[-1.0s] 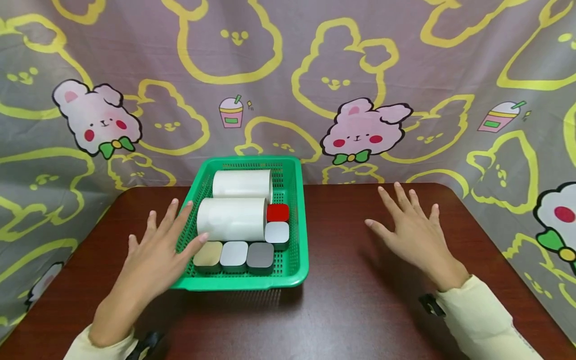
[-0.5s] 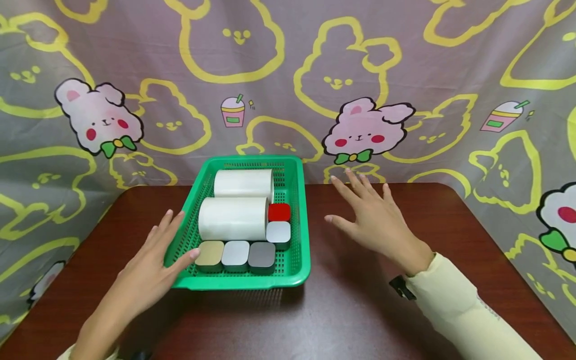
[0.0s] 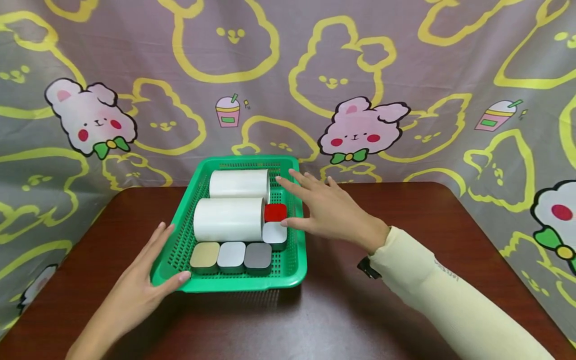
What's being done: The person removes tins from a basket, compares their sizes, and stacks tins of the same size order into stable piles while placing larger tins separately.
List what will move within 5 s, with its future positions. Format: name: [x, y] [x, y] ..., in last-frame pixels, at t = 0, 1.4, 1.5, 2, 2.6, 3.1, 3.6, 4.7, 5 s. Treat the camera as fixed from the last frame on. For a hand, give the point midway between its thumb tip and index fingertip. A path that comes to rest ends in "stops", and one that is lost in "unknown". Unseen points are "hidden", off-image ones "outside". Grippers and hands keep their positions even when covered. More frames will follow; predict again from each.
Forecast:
left hand: [181, 246] [183, 263] stops
right hand: [280, 201] [207, 217] [206, 219] [205, 229] [205, 234] [207, 234] [207, 235] [205, 232] [205, 227]

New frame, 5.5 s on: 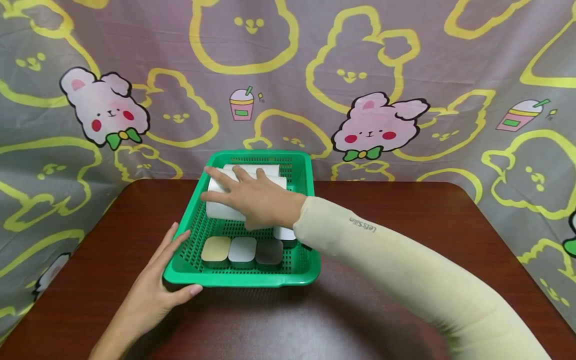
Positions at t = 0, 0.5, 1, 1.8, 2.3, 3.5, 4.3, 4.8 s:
large white cylindrical tin: [245, 199] [257, 186] [281, 166] [317, 148] [335, 154] [347, 169] [342, 178] [343, 179]
right hand: [222, 210] [235, 194] [260, 173] [307, 150] [328, 149] [343, 163] [335, 169] [336, 171]

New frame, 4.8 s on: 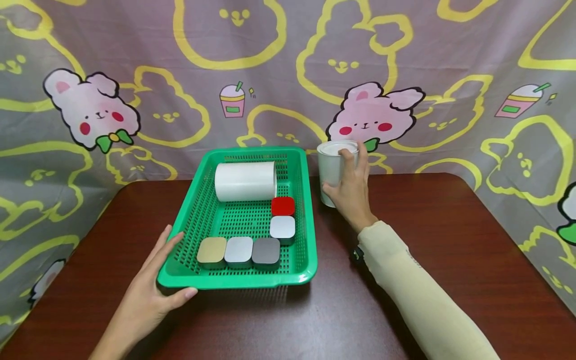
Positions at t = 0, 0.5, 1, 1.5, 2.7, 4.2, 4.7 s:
right hand: [331, 166] [334, 169] [336, 170] [335, 167] [337, 165] [295, 153] [270, 149]

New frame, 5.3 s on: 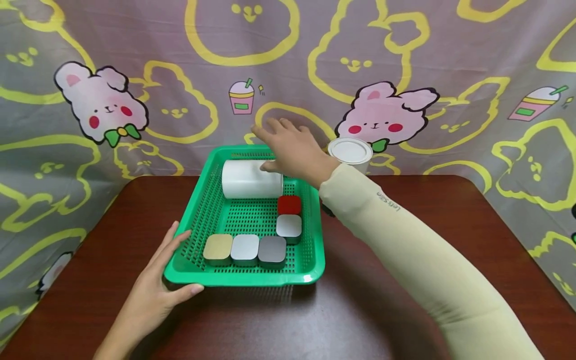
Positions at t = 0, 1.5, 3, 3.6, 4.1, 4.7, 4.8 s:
large white cylindrical tin: [252, 179] [252, 179] [251, 179] [251, 167] [255, 146] [294, 125] [303, 122]
right hand: [255, 149] [228, 185] [232, 187] [231, 176] [230, 156] [268, 130] [279, 126]

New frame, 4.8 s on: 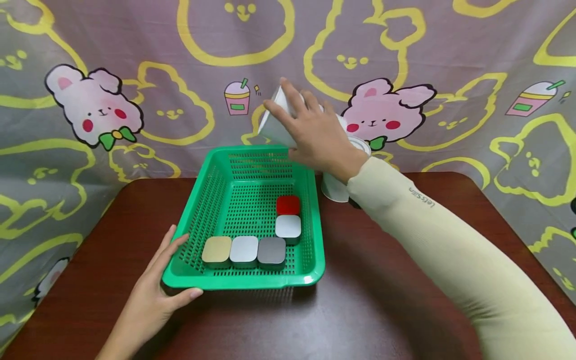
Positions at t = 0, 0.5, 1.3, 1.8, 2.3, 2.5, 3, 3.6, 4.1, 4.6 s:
large white cylindrical tin: [300, 121] [340, 111] [406, 124] [402, 150] [397, 162] [395, 164] [391, 170] stops
right hand: [275, 125] [328, 108] [400, 110] [401, 134] [397, 148] [394, 152] [388, 160] [385, 165] stops

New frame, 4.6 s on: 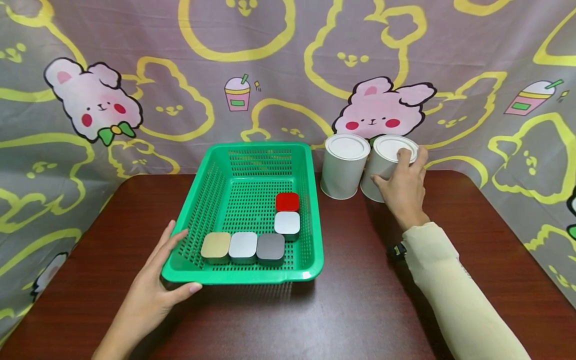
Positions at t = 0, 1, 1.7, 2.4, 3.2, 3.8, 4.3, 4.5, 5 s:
right hand: [387, 164] [387, 157] [353, 160] [302, 170] [271, 185] [276, 200] [282, 204] stops

